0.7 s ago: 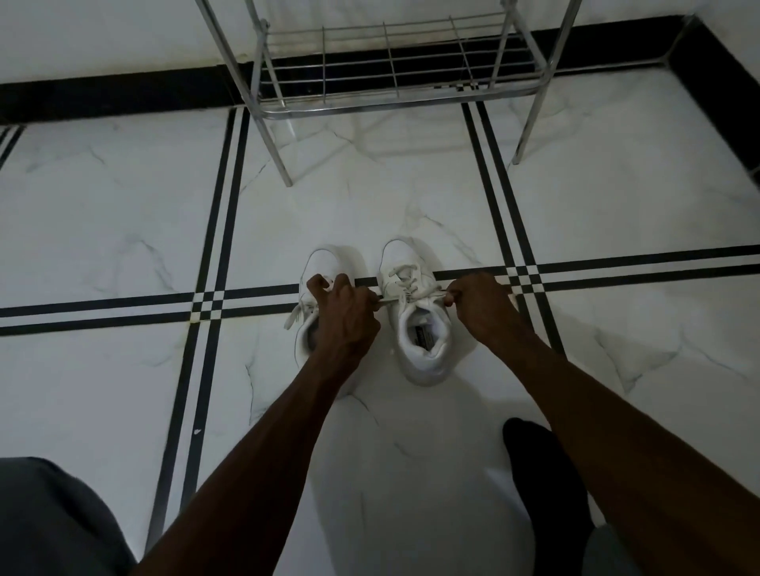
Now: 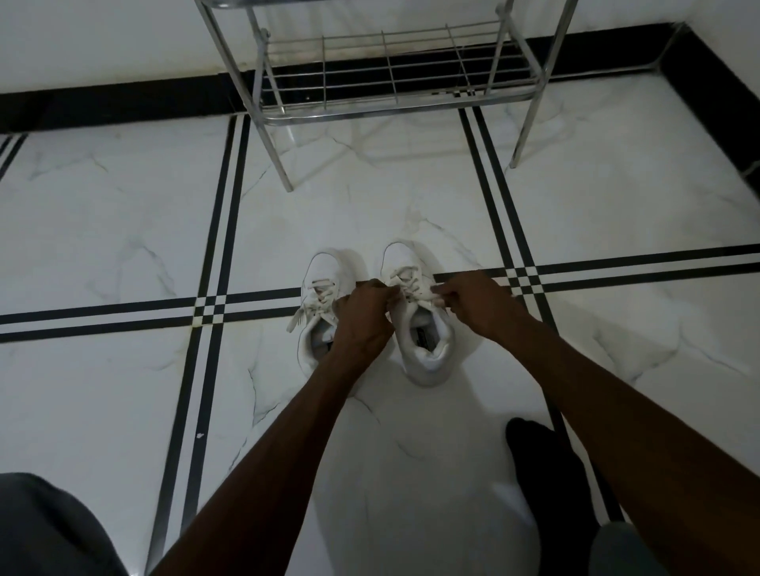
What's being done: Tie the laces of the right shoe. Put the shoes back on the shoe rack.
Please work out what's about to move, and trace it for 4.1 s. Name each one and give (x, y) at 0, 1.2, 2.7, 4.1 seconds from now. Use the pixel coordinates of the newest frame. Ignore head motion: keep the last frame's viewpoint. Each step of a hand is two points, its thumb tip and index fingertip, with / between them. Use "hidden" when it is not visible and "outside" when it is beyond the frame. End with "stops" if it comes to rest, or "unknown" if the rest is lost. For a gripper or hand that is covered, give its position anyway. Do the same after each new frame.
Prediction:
white left sneaker: (325, 309) (329, 320) (352, 221) outside
white right sneaker: (416, 311) (415, 312) (419, 214) outside
white shoelace of the right sneaker: (414, 291) (413, 296) (418, 186) outside
left hand: (380, 313)/(399, 298) (320, 303)/(308, 313) (343, 234)/(337, 257) outside
right hand: (451, 299)/(446, 299) (439, 332)/(445, 303) (434, 232)/(439, 225) outside

